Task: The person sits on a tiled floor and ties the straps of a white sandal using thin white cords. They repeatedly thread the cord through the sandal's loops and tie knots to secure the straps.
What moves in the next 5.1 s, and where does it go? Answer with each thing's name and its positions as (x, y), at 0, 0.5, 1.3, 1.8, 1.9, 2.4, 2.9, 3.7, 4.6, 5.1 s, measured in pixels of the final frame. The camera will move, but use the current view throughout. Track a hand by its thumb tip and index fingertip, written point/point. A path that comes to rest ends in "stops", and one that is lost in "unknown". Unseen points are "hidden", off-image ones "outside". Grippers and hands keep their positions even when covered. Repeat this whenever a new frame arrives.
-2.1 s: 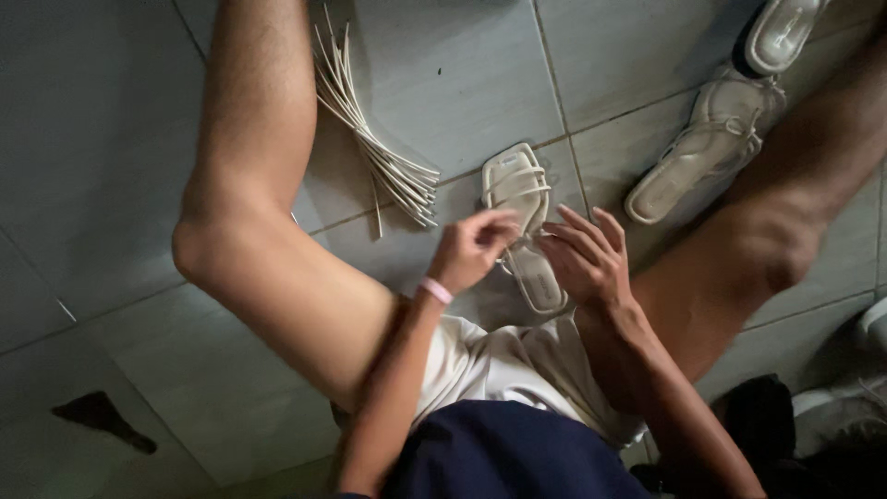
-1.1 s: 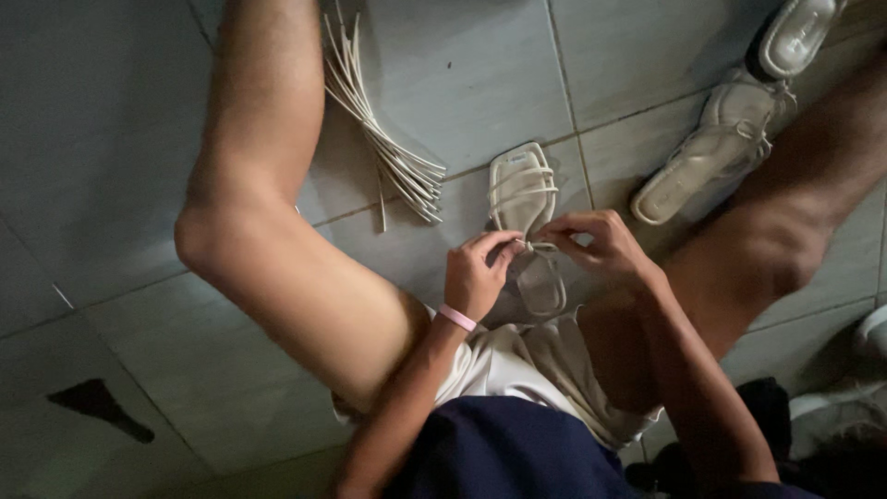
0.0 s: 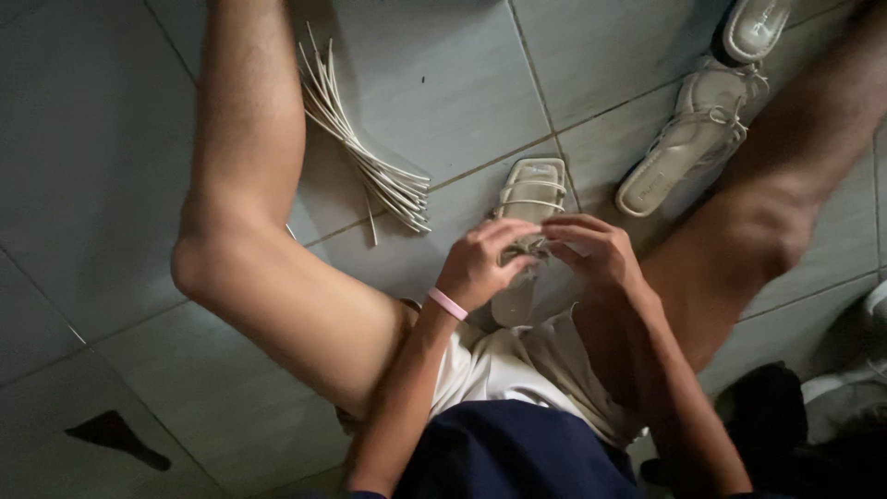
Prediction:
white strappy sandal: (525, 238) (525, 238) (529, 240) (526, 242) (527, 243) (530, 241) (532, 244) (529, 247) (532, 250) (541, 262)
bundle of white cords: (356, 150) (356, 150) (356, 150) (356, 150) (356, 150) (356, 150) (356, 150) (356, 150) (356, 150) (378, 159)
left hand: (527, 258)/(531, 226) (526, 257)/(529, 244) (511, 241)/(511, 227) (518, 256)/(523, 232) (517, 264)/(519, 227) (521, 259)/(529, 239) (517, 265)/(512, 226) (510, 267)/(517, 245) (508, 259)/(523, 249) (401, 207)/(365, 183)
right hand: (553, 249)/(545, 230) (547, 243)/(540, 235) (576, 247)/(568, 231) (548, 259)/(551, 250) (547, 258)/(548, 248) (553, 252)/(551, 243) (554, 265)/(559, 244) (559, 272)/(554, 255) (558, 268)/(554, 250) (586, 252)/(583, 236)

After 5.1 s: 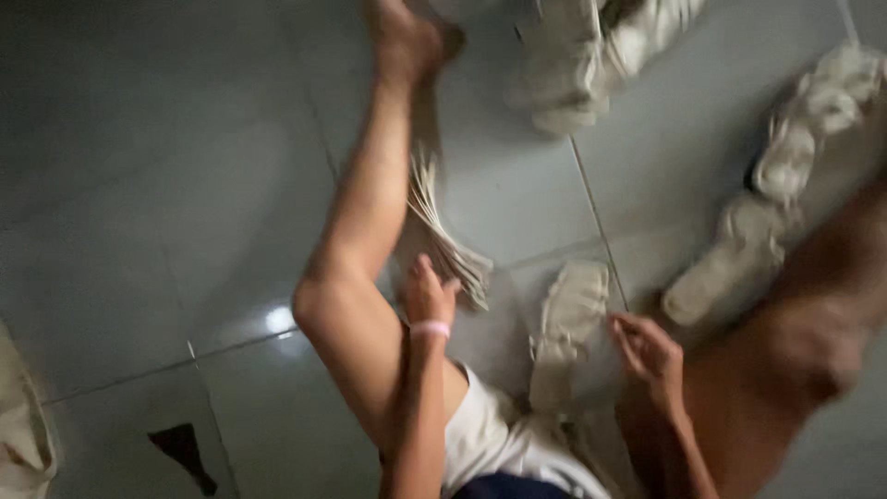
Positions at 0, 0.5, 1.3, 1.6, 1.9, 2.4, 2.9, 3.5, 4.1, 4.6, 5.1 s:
white strappy sandal: (565, 337) (565, 337) (565, 337) (570, 328) (564, 329) (558, 329) (552, 300) (570, 326) (575, 328) (573, 325) (572, 332)
bundle of white cords: (442, 241) (493, 252) (456, 291) stops
thin white cord: (432, 256) (488, 325) (636, 336) (606, 353) (593, 347) (585, 336) (565, 275) (574, 269) (562, 233) (572, 237) (568, 284)
left hand: (456, 280)/(430, 257) (487, 370)/(489, 363) (605, 401)/(605, 389) (567, 296)/(568, 266) (566, 291)/(570, 280) (579, 279)/(571, 284) (560, 238)/(556, 237) (577, 269)/(569, 282) (576, 279)/(570, 271) (575, 281)/(581, 263) (577, 289)/(578, 268)
right hand: (617, 331)/(614, 317) (627, 336)/(621, 316) (642, 328)/(622, 319) (613, 373)/(596, 369) (595, 357)/(582, 358) (583, 330)/(575, 335) (583, 356)/(585, 334) (589, 355)/(575, 322) (577, 314)/(574, 296) (575, 302)/(576, 290) (576, 290)/(584, 283)

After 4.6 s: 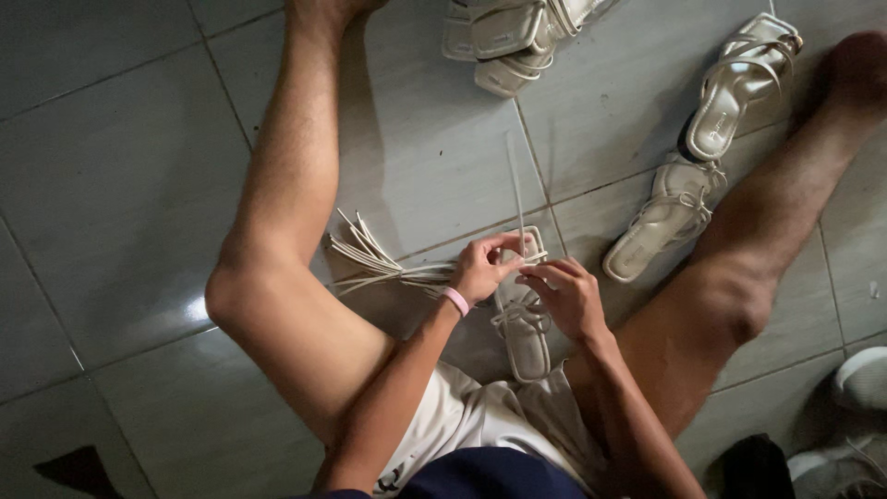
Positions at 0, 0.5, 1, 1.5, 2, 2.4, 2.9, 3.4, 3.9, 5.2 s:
thin white cord: (520, 215) (517, 263) (531, 257) (544, 262) (550, 293) (548, 300) (544, 286) (542, 291) (542, 301) (513, 298)
left hand: (523, 260)/(528, 241) (526, 268)/(526, 247) (523, 264)/(522, 249) (516, 270)/(528, 251) (522, 263)/(522, 258) (527, 271)/(524, 265) (524, 273)/(524, 265) (522, 275)/(519, 273) stops
right hand: (526, 281)/(526, 269) (525, 269)/(532, 261) (537, 266)/(531, 239) (558, 244)/(541, 261) (544, 280)/(539, 277) (553, 304)/(545, 295) (546, 290)/(538, 285) (548, 306)/(541, 309) (583, 379)/(574, 366) (503, 309)/(503, 308)

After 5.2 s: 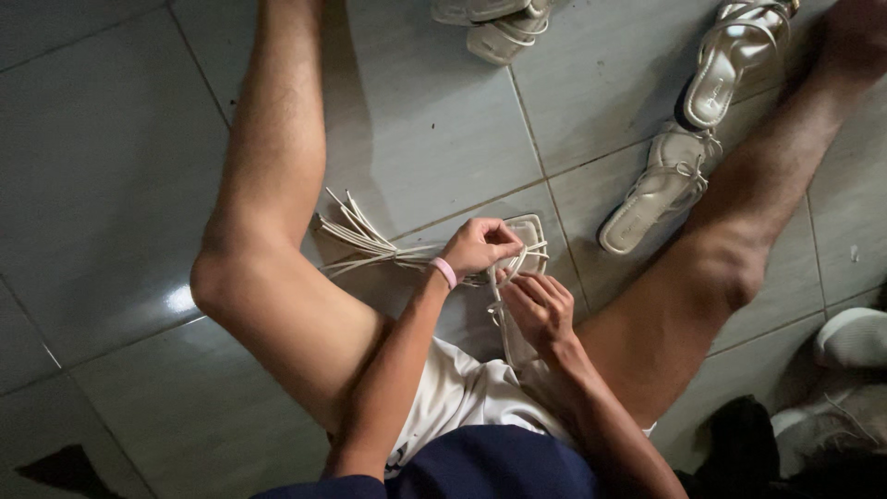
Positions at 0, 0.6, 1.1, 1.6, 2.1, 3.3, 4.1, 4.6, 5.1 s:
thin white cord: (510, 272) (511, 270) (514, 264) (520, 258) (518, 257) (521, 250) (522, 254) (526, 264) (516, 253)
right hand: (501, 283)/(502, 282) (504, 286)/(504, 280) (502, 282)/(501, 280) (509, 270)/(512, 267) (533, 260)/(535, 245) (534, 264)/(526, 251) (535, 264)/(536, 258) (544, 283)/(546, 275) (524, 264)/(527, 254)

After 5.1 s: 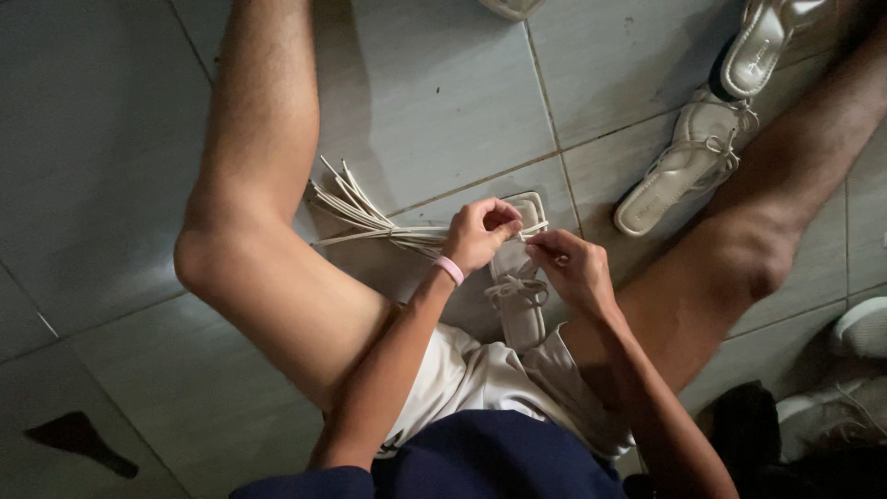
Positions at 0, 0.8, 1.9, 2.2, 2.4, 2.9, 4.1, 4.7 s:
thin white cord: (524, 237) (522, 237) (518, 231) (505, 226) (503, 226) (504, 232) (514, 243) (521, 242)
left hand: (522, 222)/(518, 216) (518, 246)/(528, 220) (500, 224)/(501, 214) (501, 226)/(501, 218) (497, 220)/(494, 215) (491, 217)/(489, 216) (500, 239)/(507, 233) (496, 239)/(498, 215)
right hand: (532, 250)/(535, 239) (529, 251)/(532, 241) (527, 233)/(530, 223) (504, 232)/(508, 220) (503, 232)/(506, 218) (503, 237)/(506, 223) (524, 251)/(524, 243) (563, 253)/(572, 252)

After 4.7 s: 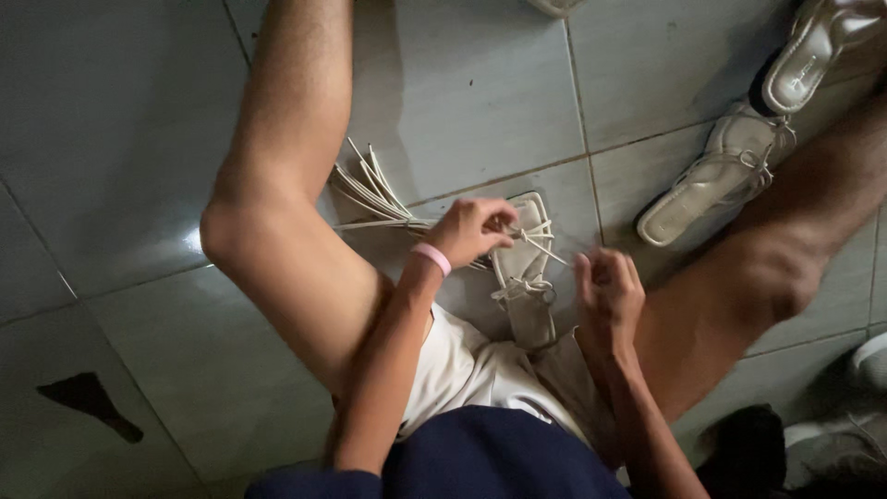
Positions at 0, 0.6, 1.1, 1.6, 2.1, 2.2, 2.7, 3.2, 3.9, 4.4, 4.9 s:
thin white cord: (538, 245) (553, 246) (541, 250) (539, 243) (541, 247) (542, 246) (528, 233) (530, 230) (533, 242) (539, 225) (535, 235)
left hand: (513, 241)/(516, 217) (521, 234)/(518, 222) (521, 241)/(520, 227) (518, 242)/(523, 229) (518, 242)/(531, 234) (520, 242)/(531, 234) (522, 239)/(511, 215) (518, 236)/(522, 223) (522, 243)/(523, 230) (521, 230)/(528, 221) (506, 222)/(505, 220)
right hand: (579, 260)/(588, 260) (606, 243)/(595, 237) (585, 241)/(592, 215) (563, 245)/(560, 238) (567, 247)/(559, 239) (566, 246)/(557, 238) (554, 238)/(557, 227) (558, 234)/(555, 228) (554, 238)/(550, 236) (566, 224)/(553, 208) (561, 238)/(550, 226)

